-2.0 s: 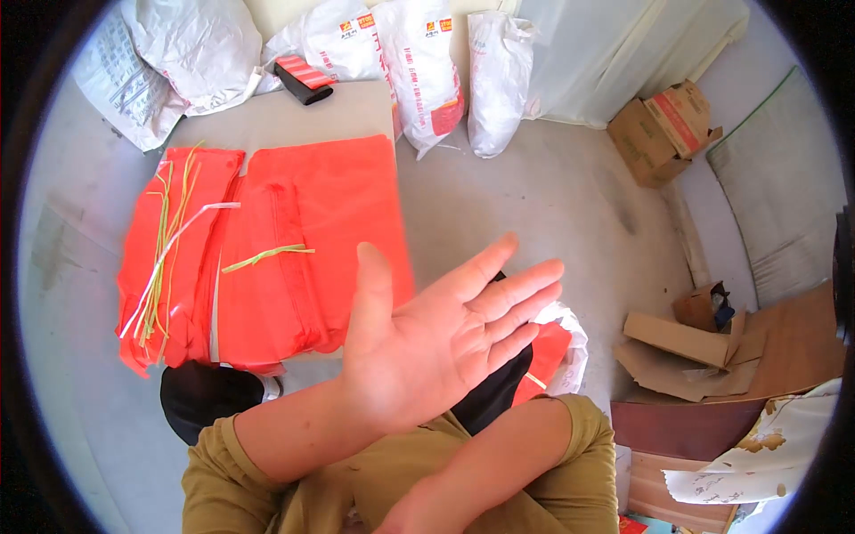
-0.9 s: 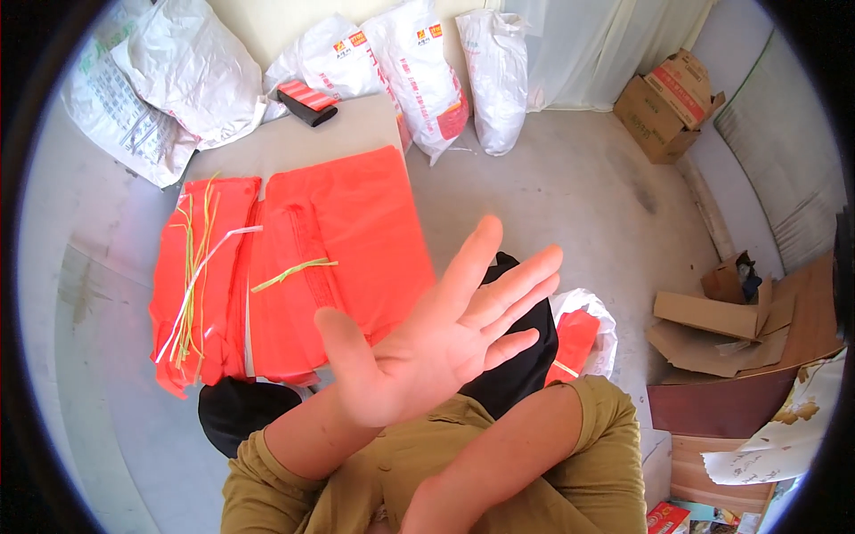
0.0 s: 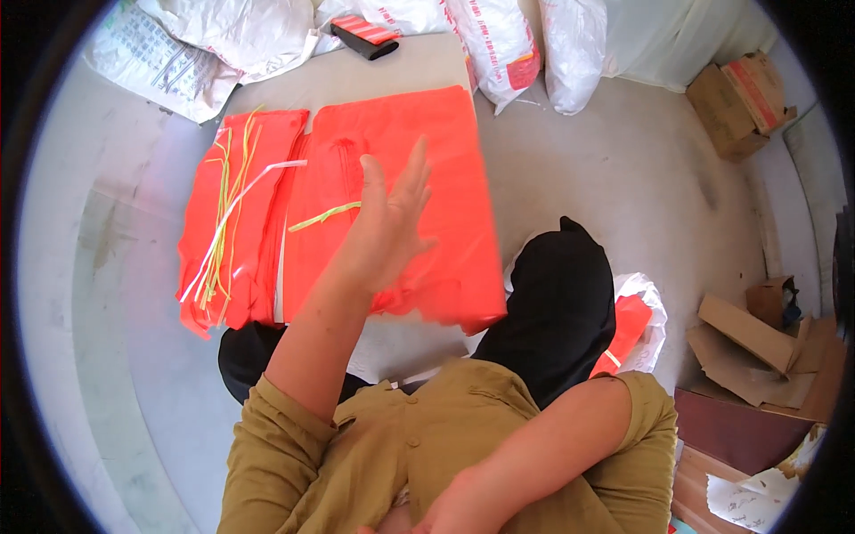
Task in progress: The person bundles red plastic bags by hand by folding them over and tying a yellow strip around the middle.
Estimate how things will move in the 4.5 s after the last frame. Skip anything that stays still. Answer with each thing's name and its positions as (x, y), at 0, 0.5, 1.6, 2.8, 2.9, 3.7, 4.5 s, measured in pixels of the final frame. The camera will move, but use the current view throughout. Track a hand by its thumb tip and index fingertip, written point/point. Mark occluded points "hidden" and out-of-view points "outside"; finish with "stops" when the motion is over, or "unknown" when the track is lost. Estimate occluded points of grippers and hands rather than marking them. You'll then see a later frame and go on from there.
left hand: (357, 150)/(424, 148) (342, 171)/(425, 153) (229, 218)/(363, 136) (233, 347)/(230, 339) (233, 347)/(230, 340) (234, 340)/(234, 338) (245, 333)/(243, 332)
right hand: (387, 533)/(365, 522) (385, 530)/(363, 521) (464, 270)/(463, 275) (589, 259)/(580, 255) (593, 263)/(585, 258) (602, 230)/(594, 229) (567, 279)/(566, 274)

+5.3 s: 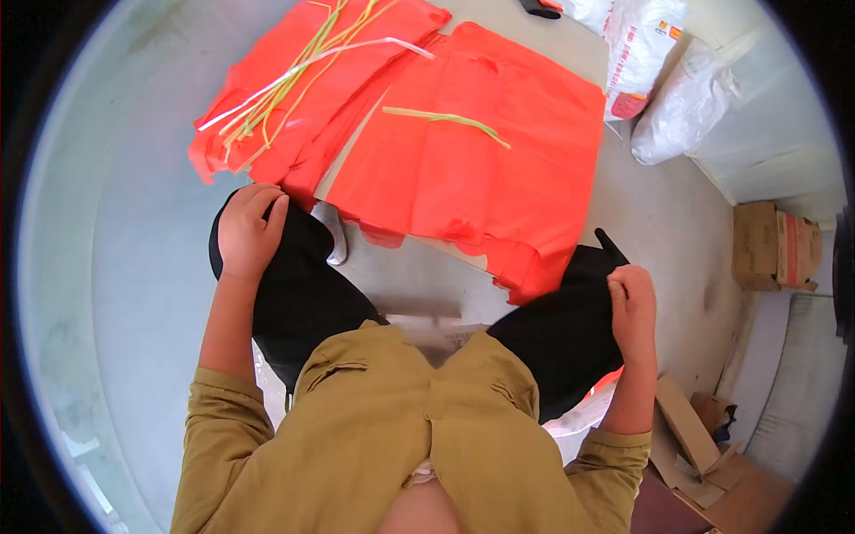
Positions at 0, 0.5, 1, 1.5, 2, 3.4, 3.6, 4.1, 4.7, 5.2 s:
yellow tying strip: (450, 117) (450, 117) (450, 117) (450, 117) (450, 117) (466, 132) (462, 128) (462, 128) (477, 128) (473, 133)
left hand: (283, 197)/(279, 194) (294, 192)/(289, 187) (284, 198)/(281, 193) (290, 192)/(285, 190) (300, 194)/(300, 184) (428, 130)/(418, 128) (432, 131)/(420, 129) (443, 131)/(434, 134) (465, 136)/(465, 136) (464, 137)/(458, 139)
right hand: (622, 281)/(623, 278) (648, 322)/(643, 322) (628, 283)/(634, 278) (621, 308)/(615, 308) (590, 231)/(589, 222) (503, 146)/(507, 150) (490, 126)/(486, 141) (474, 140)/(475, 138) (482, 132)/(477, 131) (473, 147)/(474, 143)

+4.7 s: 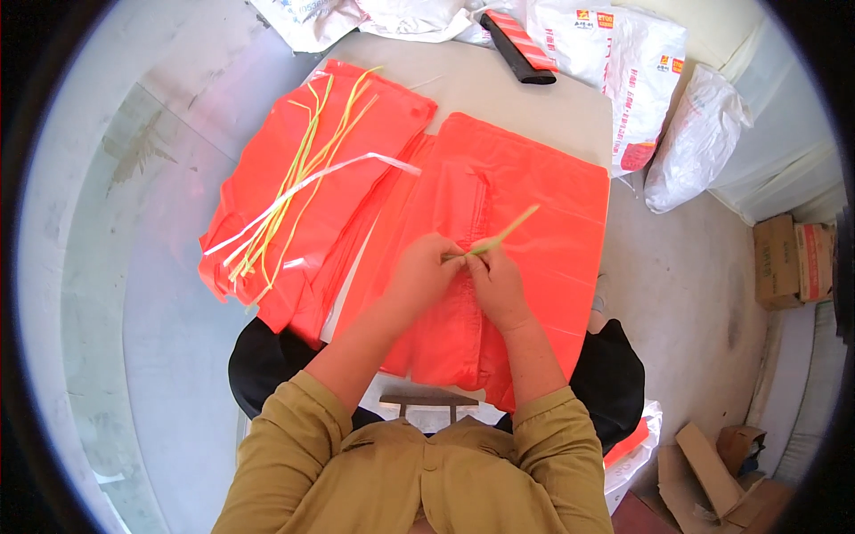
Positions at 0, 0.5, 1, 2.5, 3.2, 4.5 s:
folded bundle of red plastic bags: (450, 272) (450, 272) (450, 272) (636, 384) (590, 444) hidden
yellow tying strip: (466, 254) (462, 261) (466, 265) (643, 383) (598, 444) hidden
left hand: (457, 259)/(457, 256) (455, 261)/(450, 264) (446, 256)/(439, 259) (510, 436)/(523, 395) (465, 397)/(476, 382) (214, 349)/(211, 337)
right hand: (473, 255)/(468, 251) (465, 271)/(466, 265) (479, 280)/(487, 258) (623, 425)/(640, 400) (588, 458)/(606, 456) (603, 343)/(597, 335)

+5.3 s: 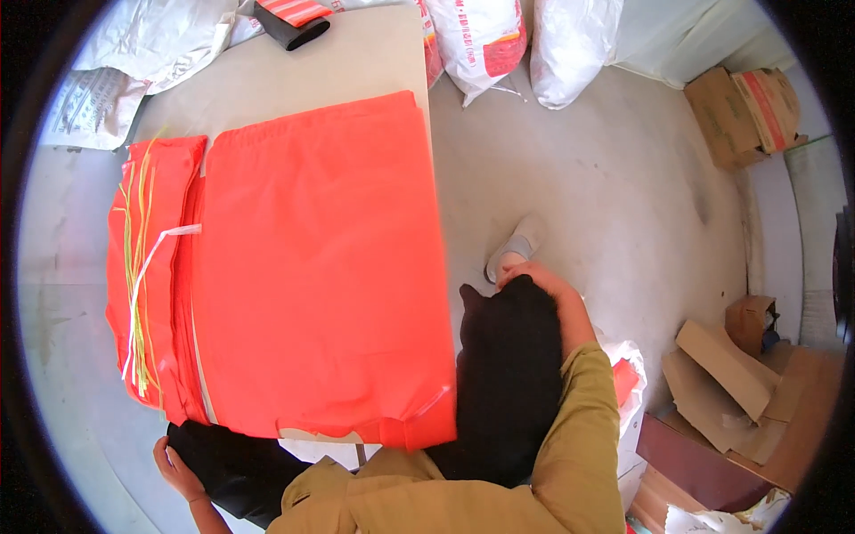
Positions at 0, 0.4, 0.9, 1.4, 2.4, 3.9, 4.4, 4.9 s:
left hand: (166, 449)/(164, 441) (174, 442)/(171, 433) (183, 447)/(178, 439) (186, 458)/(183, 451) (174, 452)/(182, 435) outside/(312, 495) outside (249, 387)/(252, 372)
right hand: (512, 274)/(504, 281) (554, 286)/(538, 281) (513, 319)/(514, 285) (358, 301)/(339, 256) (336, 350)/(315, 310) outside outside (362, 419)/(354, 412)

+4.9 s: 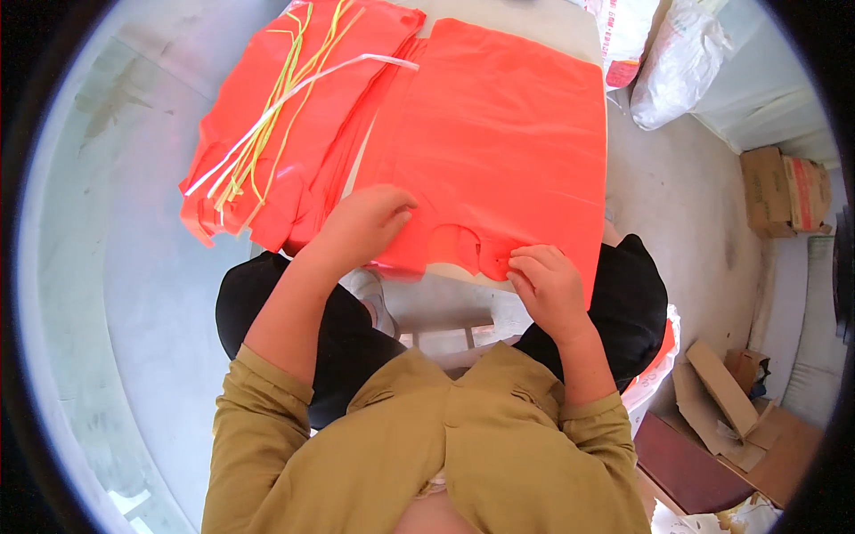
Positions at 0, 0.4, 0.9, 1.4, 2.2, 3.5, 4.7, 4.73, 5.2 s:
left hand: (408, 218)/(414, 206) (433, 242)/(440, 227) (490, 242)/(494, 233) (416, 173)/(413, 150) (404, 157)/(408, 151) (468, 202)/(462, 159) (470, 236)/(489, 198) (472, 239)/(493, 202) (473, 241)/(498, 212)
right hand: (515, 276)/(517, 264) (510, 275)/(511, 259) (518, 254)/(521, 239) (529, 227)/(526, 216) (539, 218)/(535, 207) (500, 217)/(496, 196) (528, 217)/(534, 188) (529, 217)/(536, 188) (530, 266)/(529, 247)

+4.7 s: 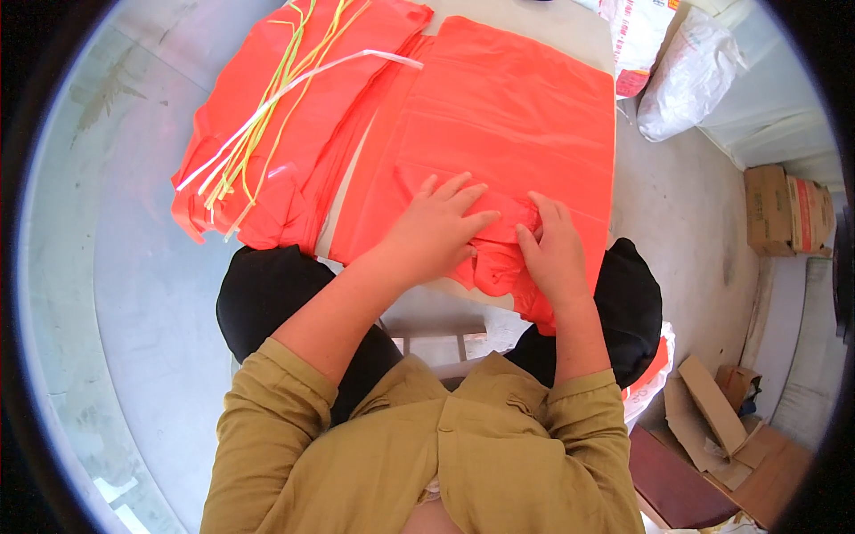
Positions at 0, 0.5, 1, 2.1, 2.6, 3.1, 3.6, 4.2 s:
left hand: (466, 248)/(489, 210) (466, 250)/(494, 221) (477, 251)/(503, 226) (492, 239)/(488, 228) (487, 237)/(496, 222) (475, 255)/(500, 241) (474, 260)/(502, 248) (477, 262)/(498, 253)
right hand: (526, 227)/(534, 197) (524, 278)/(525, 259) (524, 277)/(521, 256) (609, 246)/(606, 230) (618, 233)/(621, 220) (584, 312)/(590, 287) (546, 223)/(539, 218) (523, 231)/(519, 199)

